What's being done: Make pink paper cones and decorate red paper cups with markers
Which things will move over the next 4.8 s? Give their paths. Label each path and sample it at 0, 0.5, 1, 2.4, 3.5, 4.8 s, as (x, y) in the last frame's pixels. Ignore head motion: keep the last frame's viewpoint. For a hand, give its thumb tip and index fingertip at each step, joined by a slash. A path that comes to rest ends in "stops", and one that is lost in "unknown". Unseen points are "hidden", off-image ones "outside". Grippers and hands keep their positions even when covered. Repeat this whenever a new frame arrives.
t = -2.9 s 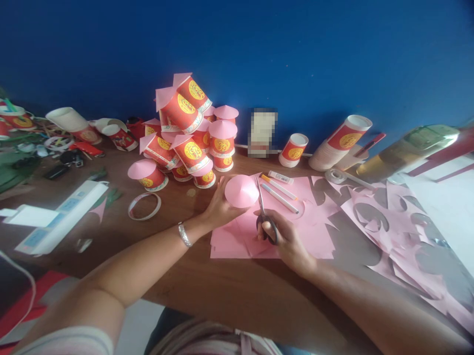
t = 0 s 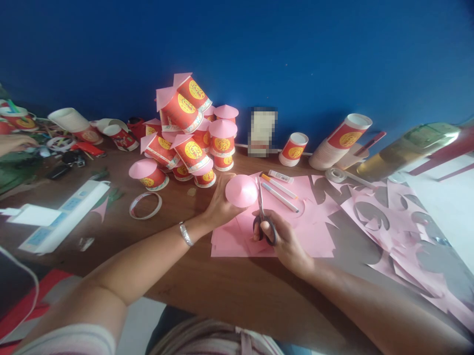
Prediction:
left hand: (250, 201)/(238, 181) (250, 202)/(239, 180) (250, 202)/(238, 180) (257, 208)/(247, 189) (253, 204)/(241, 181) (252, 206)/(241, 181)

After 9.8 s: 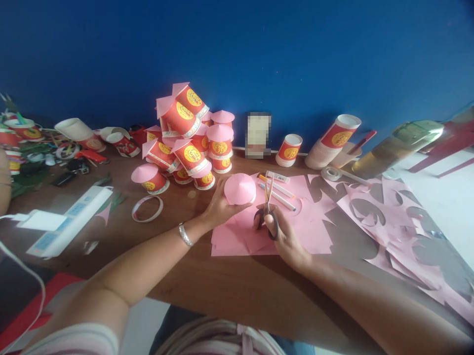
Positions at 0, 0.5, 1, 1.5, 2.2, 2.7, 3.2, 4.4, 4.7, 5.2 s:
red paper cup with pink cone top: (240, 190) (245, 188) (242, 192) (241, 192) (244, 194) (247, 196) (246, 198) (175, 202) (173, 194) (175, 190)
black-handled scissors: (267, 210) (263, 211) (260, 216) (261, 213) (265, 211) (265, 209) (279, 210) (285, 222) stops
left hand: (251, 203)/(238, 177) (251, 203)/(248, 182) (252, 207)/(245, 187) (251, 205)/(241, 184) (254, 209)/(246, 186) (256, 209)/(251, 185) (256, 210)/(255, 189) (186, 210)/(173, 194) (183, 203)/(172, 188) (183, 200)/(173, 190)
right hand: (266, 214)/(258, 212) (260, 213)/(256, 219) (256, 217)/(253, 220) (260, 217)/(253, 217) (262, 211)/(259, 209) (266, 207)/(263, 209) (272, 209)/(277, 207) unknown

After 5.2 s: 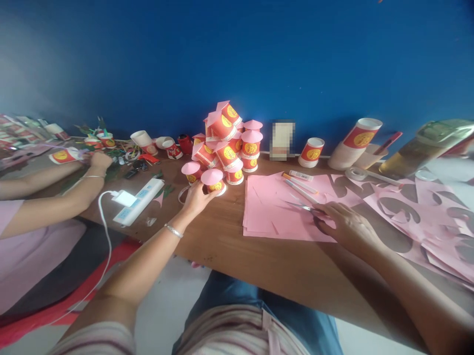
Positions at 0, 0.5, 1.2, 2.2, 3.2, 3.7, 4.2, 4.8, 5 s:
black-handled scissors: (311, 210) (311, 210) (334, 202) (344, 201) (340, 198) (349, 204) stops
left hand: (219, 190)/(211, 182) (214, 202)/(213, 200) (214, 210)/(217, 205) (279, 224)/(276, 226) (263, 231)/(265, 221) (265, 232)/(261, 225) (255, 227)/(258, 231) stops
right hand: (320, 218)/(314, 208) (321, 218)/(314, 208) (336, 207)/(331, 197) (349, 206)/(345, 205) (340, 208)/(332, 202) (281, 226)/(278, 210) (294, 210)/(291, 196) (270, 216)/(266, 198) (279, 202)/(278, 189)

